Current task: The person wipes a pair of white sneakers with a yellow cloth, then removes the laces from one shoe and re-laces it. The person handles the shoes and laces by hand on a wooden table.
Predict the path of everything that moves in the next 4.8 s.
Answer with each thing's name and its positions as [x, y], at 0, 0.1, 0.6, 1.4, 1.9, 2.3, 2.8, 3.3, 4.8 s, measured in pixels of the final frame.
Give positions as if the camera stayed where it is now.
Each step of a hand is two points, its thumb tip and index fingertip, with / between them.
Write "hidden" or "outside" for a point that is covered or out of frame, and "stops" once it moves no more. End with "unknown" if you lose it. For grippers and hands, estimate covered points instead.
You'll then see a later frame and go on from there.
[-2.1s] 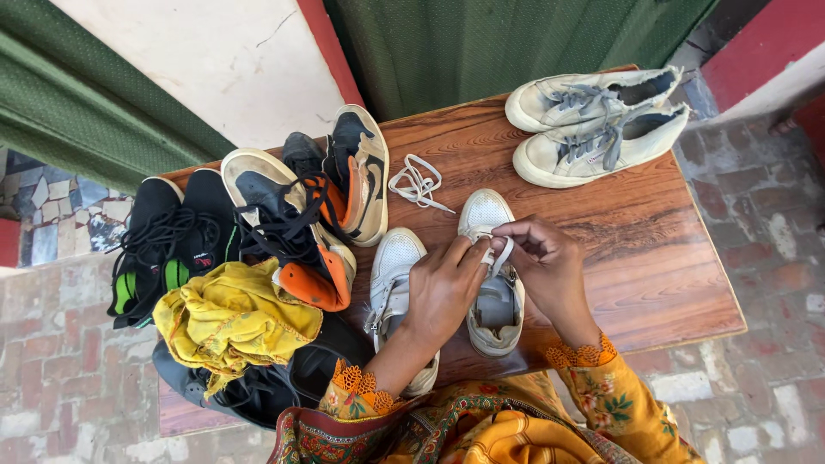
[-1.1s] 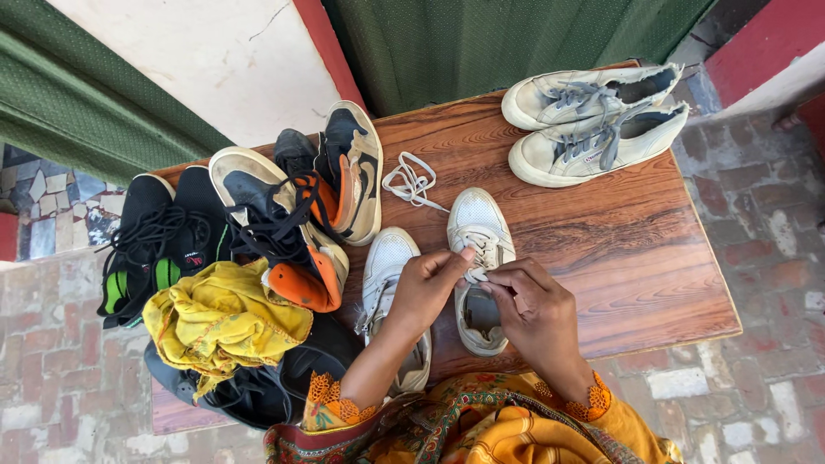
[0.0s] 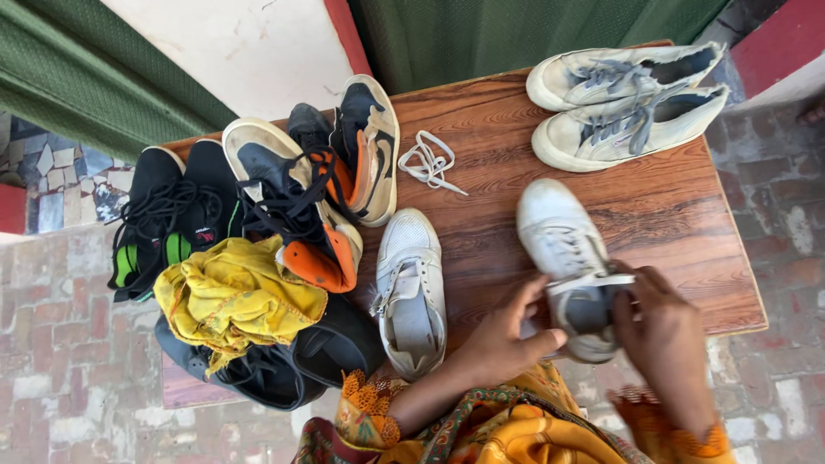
white leather sneaker: [570, 268] [582, 271] [595, 301] stops
white leather sneaker: [411, 293] [411, 293] [423, 299] [469, 272] [479, 295] stops
white shoelace: [428, 162] [428, 162] [428, 162] [428, 162] [428, 162] [441, 174] [534, 144] [492, 199] [479, 245]
left hand: [559, 336]/[539, 277] [563, 334]/[555, 285] [415, 320]/[413, 281] [483, 331]/[488, 325] [471, 307]/[464, 275] [439, 251]/[444, 228] [421, 193]/[436, 207] [480, 191]/[486, 196] [463, 252]/[470, 224]
right hand: [621, 294]/[614, 267] [638, 293]/[629, 268] [441, 331]/[443, 281] [506, 296]/[506, 271] [471, 186]/[460, 179] [476, 180]/[467, 175] [717, 75]/[733, 69] [514, 203]/[511, 197] [485, 244]/[488, 238]

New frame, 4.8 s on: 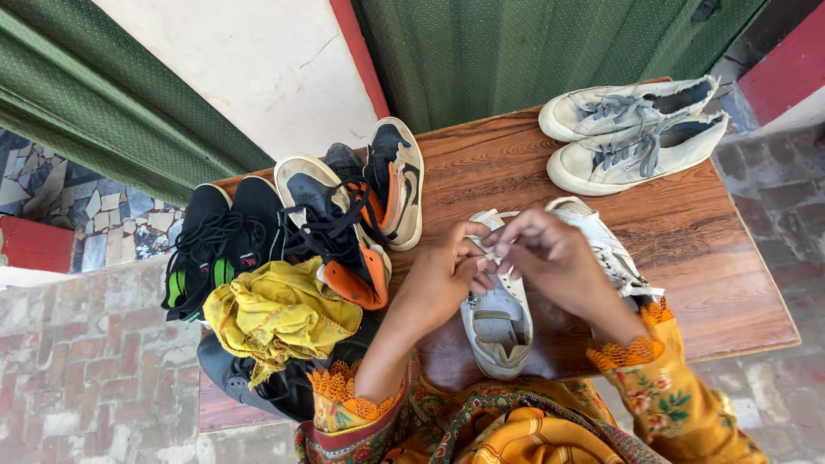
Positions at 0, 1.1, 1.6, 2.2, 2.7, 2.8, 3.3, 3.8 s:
white shoelace: [494, 251] [523, 207] [525, 214] [527, 215] [519, 216] [518, 223] [517, 234] [438, 271]
left hand: [479, 258]/[483, 233] [488, 271]/[489, 261] [493, 269]/[493, 258] [496, 267]/[495, 256] [490, 270]/[483, 262] [488, 266]/[480, 261] [482, 272]/[477, 269] [272, 303]/[294, 294]
right hand: [499, 250]/[501, 245] [534, 234]/[521, 223] [522, 261]/[511, 253] [520, 267]/[504, 256] [492, 278]/[493, 259] [492, 286]/[493, 262] [509, 267]/[512, 258] [509, 265]/[517, 263]

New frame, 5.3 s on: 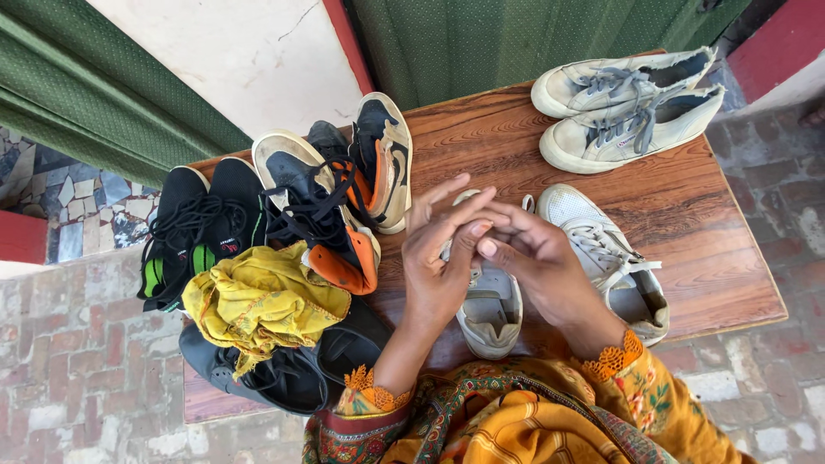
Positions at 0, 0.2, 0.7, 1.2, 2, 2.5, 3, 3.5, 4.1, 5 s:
white leather sneaker: [487, 280] [487, 280] [482, 270] [474, 267] [477, 274] stops
white shoelace: [483, 245] [478, 241] [501, 214] [496, 217] [498, 221] [477, 233] [407, 241] [479, 237] [477, 234] [556, 171]
left hand: [482, 221]/[489, 187] [467, 217]/[458, 178] [471, 256]/[448, 232] [445, 247]/[439, 228] [453, 246]/[457, 238] [422, 222]/[425, 225] [219, 223]/[226, 218] [449, 246]/[452, 236] [436, 232]/[429, 218] [455, 177]/[452, 135]
right hand: [484, 248]/[476, 212] [494, 220]/[480, 202] [483, 237]/[482, 224] [472, 251]/[472, 244] [470, 248]/[469, 238] [475, 258]/[491, 232] [478, 257]/[497, 233] [479, 257]/[516, 228] [513, 236]/[512, 228] [740, 58]/[715, 53]

